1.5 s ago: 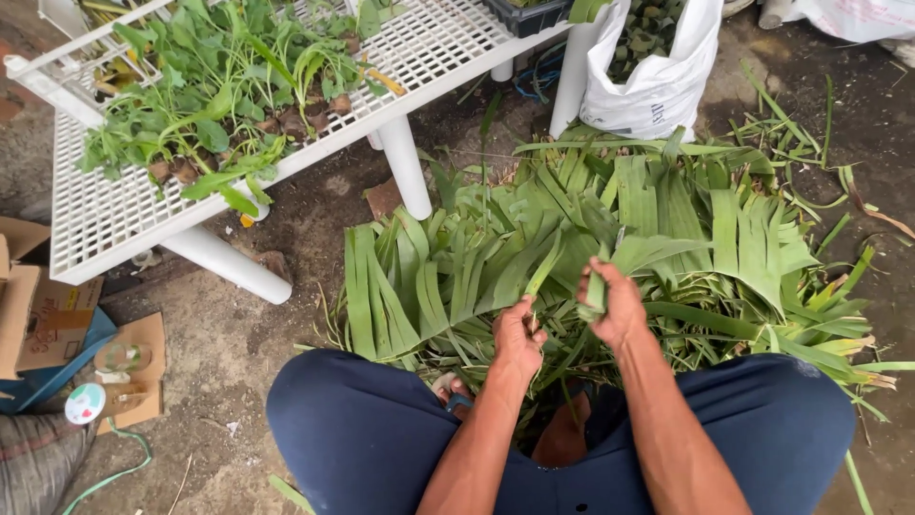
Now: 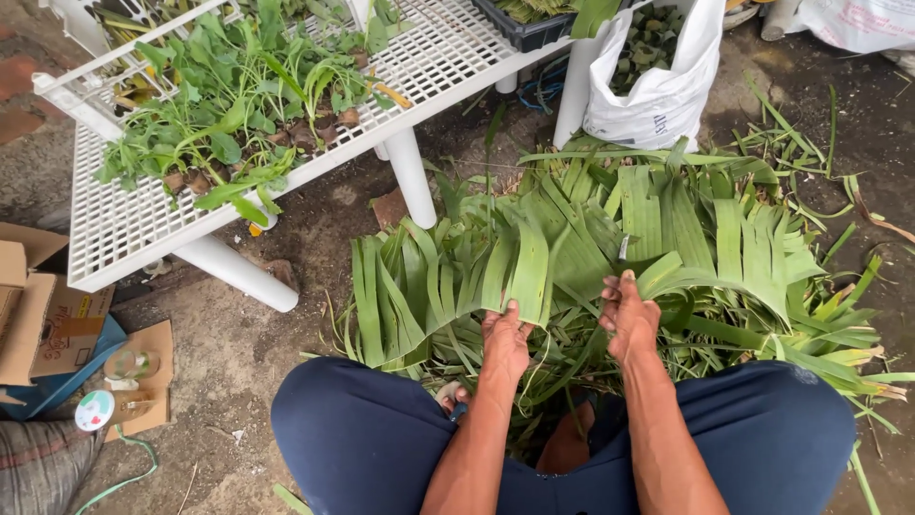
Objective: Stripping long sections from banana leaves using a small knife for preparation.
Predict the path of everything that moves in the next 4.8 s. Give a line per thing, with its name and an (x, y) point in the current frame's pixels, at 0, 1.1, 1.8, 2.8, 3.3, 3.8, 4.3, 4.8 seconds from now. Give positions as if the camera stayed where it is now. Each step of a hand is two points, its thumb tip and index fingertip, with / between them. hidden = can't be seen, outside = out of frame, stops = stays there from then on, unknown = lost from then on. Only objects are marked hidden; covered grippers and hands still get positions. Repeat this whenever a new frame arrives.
bunch of banana leaf strips: (661, 275) (622, 260) (625, 261) (665, 243) (661, 241) (596, 263) stops
left hand: (513, 301)/(504, 294) (536, 306)/(525, 298) (532, 305)/(522, 298) (535, 315)/(527, 313) (533, 316)/(525, 310) stops
right hand: (626, 272)/(609, 280) (565, 285)/(574, 276) (571, 286)/(577, 273) (613, 257)/(627, 253) (609, 257)/(621, 249) (554, 301)/(563, 296) stops

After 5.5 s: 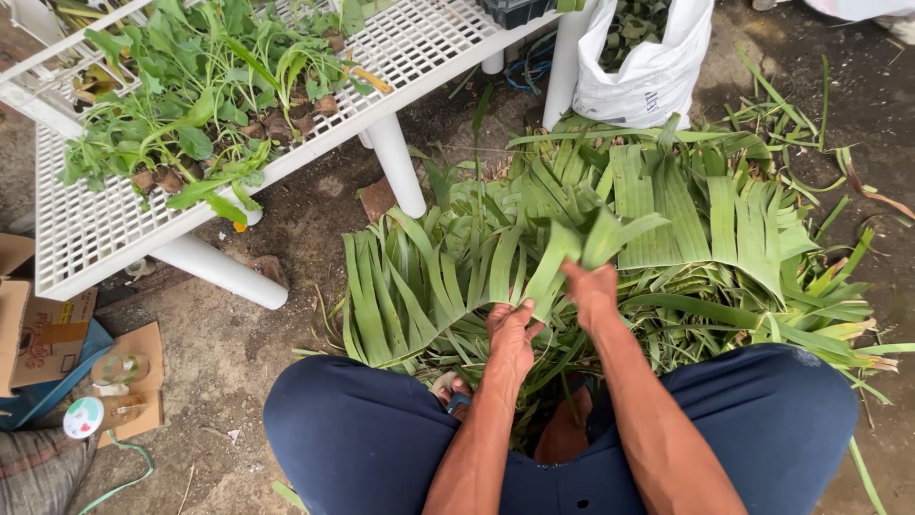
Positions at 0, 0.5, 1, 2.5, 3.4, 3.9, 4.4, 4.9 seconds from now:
split banana leaf section: (440, 283) (431, 289) (436, 286) (415, 286) (414, 289) (430, 281) (434, 286) (433, 287)
bunch of banana leaf strips: (605, 240) (753, 225) (599, 248) (619, 250) (606, 243) (581, 247) (582, 247) (595, 242)
left hand: (528, 305)/(518, 298) (507, 299)/(499, 293) (509, 294)/(516, 301) (460, 294)/(479, 283) (468, 288)/(487, 291) (508, 284)/(520, 290) (509, 280)/(525, 288) (515, 280)/(513, 300)
right hand: (564, 260)/(573, 270) (678, 217)/(693, 230) (549, 272)/(559, 279) (562, 264)/(557, 279) (590, 239)/(580, 249) (545, 257)/(543, 275) (539, 275)/(545, 274) (546, 269)/(549, 264)

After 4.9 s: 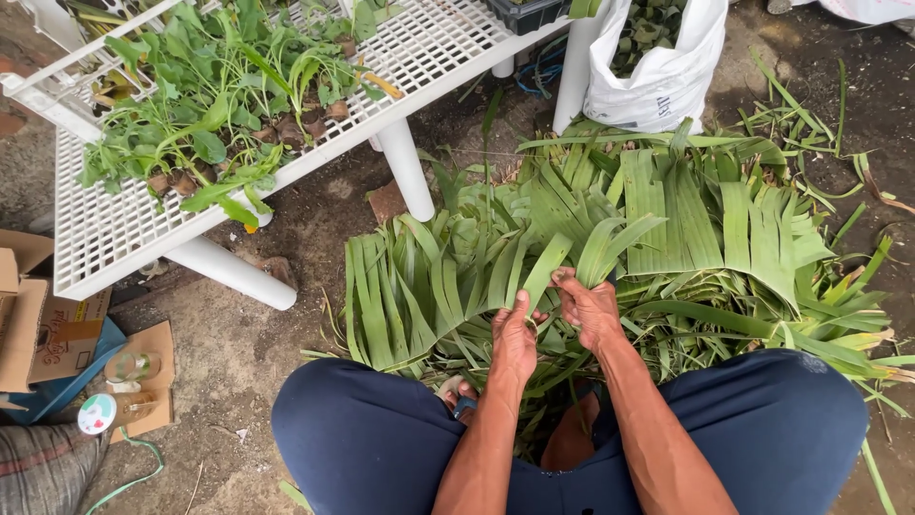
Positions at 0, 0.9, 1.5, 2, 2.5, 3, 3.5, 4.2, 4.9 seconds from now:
bunch of banana leaf strips: (603, 250) (629, 253) (590, 260) (587, 261) (587, 261) (591, 258) (793, 228) (600, 244) (599, 252)
left hand: (523, 287)/(520, 307) (506, 310)/(508, 317) (535, 308)/(525, 304) (536, 304)/(526, 300) (534, 304)/(524, 301) (531, 304)/(527, 303) (518, 296)/(521, 294) (506, 284)/(529, 286) (506, 292)/(518, 290)
right hand: (553, 276)/(557, 272) (575, 279)/(577, 294) (546, 298)/(552, 298) (546, 298)/(549, 293) (545, 298)/(548, 297) (553, 282)/(552, 286) (697, 226)/(701, 226) (550, 273)/(559, 275) (553, 272)/(564, 277)

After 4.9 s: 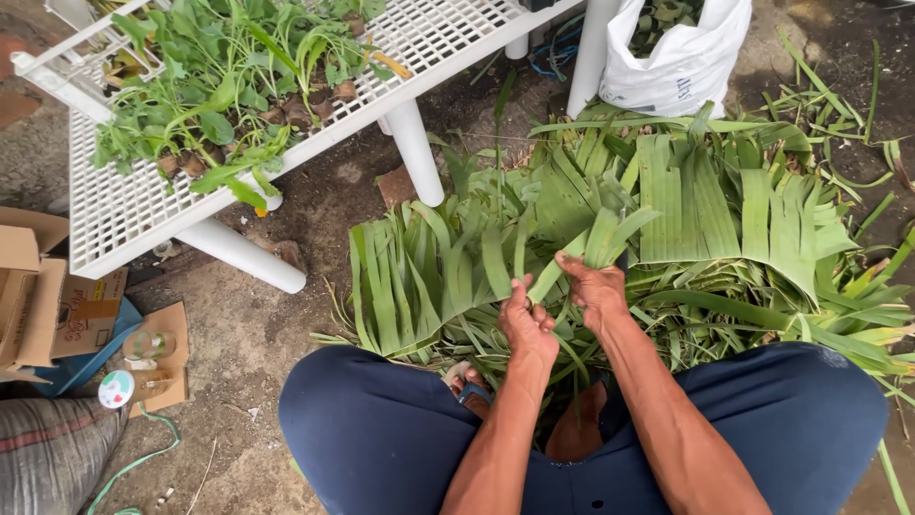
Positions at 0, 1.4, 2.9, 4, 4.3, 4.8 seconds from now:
bunch of banana leaf strips: (608, 239) (575, 264) (602, 238) stops
left hand: (512, 278)/(525, 277) (492, 289)/(513, 295) (521, 284)/(520, 281) (524, 277)/(517, 256) (528, 282)/(520, 261) (527, 284)/(518, 265)
right hand: (560, 259)/(572, 265) (561, 258)/(552, 274) (559, 253)/(563, 251) (556, 263)/(564, 254) (552, 266)/(561, 256) (554, 270)/(564, 263)

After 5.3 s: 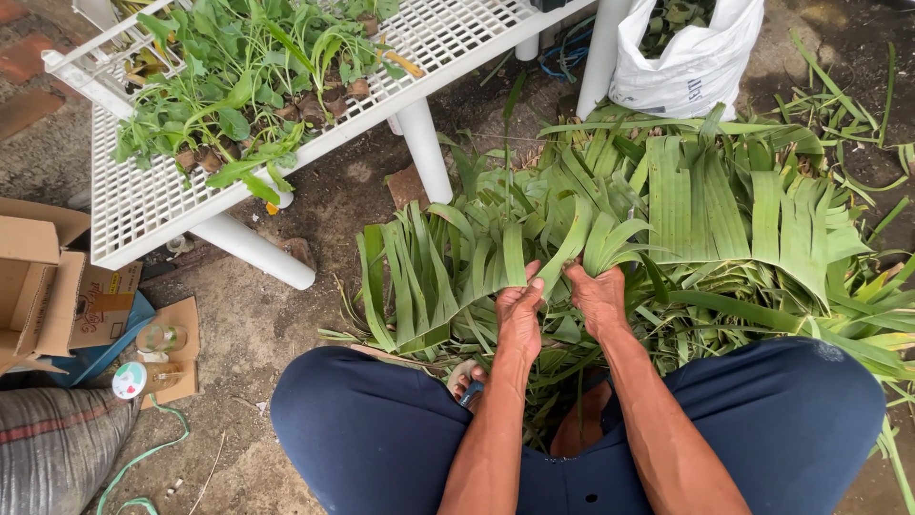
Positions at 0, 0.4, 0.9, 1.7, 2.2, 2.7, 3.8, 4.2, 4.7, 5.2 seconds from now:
bunch of banana leaf strips: (610, 243) (705, 205) (686, 237) (614, 249) (674, 225) (628, 245) (611, 248) (608, 247) (614, 237) (788, 221)
left hand: (537, 284)/(531, 265) (535, 289)/(535, 271) (539, 281)/(537, 266) (515, 285)/(532, 280) (529, 279)/(541, 275) (531, 283)/(542, 280) (554, 290)/(561, 292) (557, 285)/(551, 293) (543, 285)/(541, 281) (522, 292)/(520, 287)
right hand: (564, 266)/(571, 263) (663, 204)/(687, 214) (603, 241)/(598, 254) (569, 268)/(572, 280) (624, 240)/(626, 254) (584, 250)/(578, 256) (564, 265)/(573, 288) (566, 269)/(574, 280) (588, 249)/(585, 251) (721, 218)/(726, 229)

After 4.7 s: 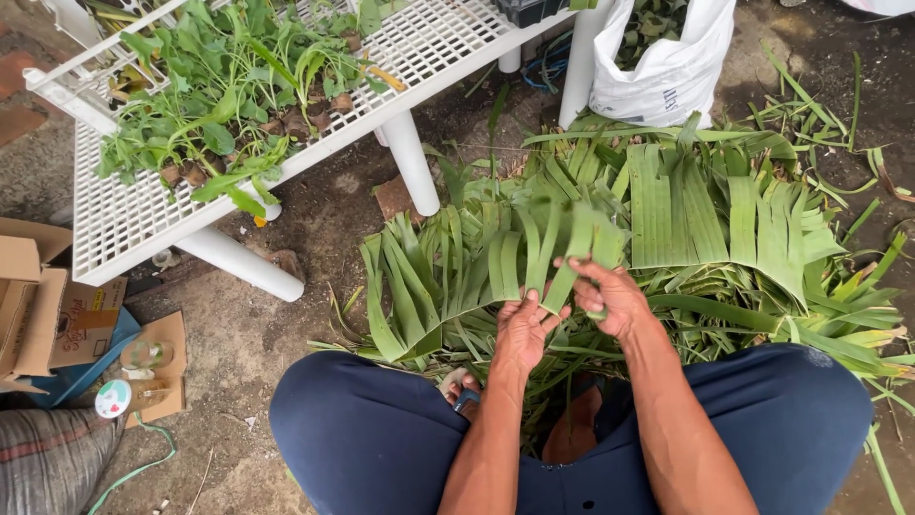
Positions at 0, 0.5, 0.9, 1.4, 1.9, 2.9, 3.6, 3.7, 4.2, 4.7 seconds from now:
bunch of banana leaf strips: (598, 243) (765, 224) (636, 250) (636, 255) (612, 266) (602, 252) (598, 253) (597, 254) (657, 242) (604, 238)
left hand: (531, 291)/(529, 288) (510, 298)/(508, 294) (508, 296)/(508, 290) (500, 322)/(500, 321) (509, 309)/(514, 313) (530, 298)/(518, 299) (535, 293)/(519, 289) (535, 293)/(519, 290) (526, 294)/(517, 293) (527, 286)/(522, 287)
right hand: (572, 255)/(570, 257) (701, 222)/(706, 233) (584, 263)/(577, 277) (590, 271)/(577, 282) (543, 290)/(546, 299) (556, 286)/(557, 281) (554, 286)/(554, 285) (551, 285)/(553, 284) (617, 244)/(615, 247) (559, 258)/(557, 279)

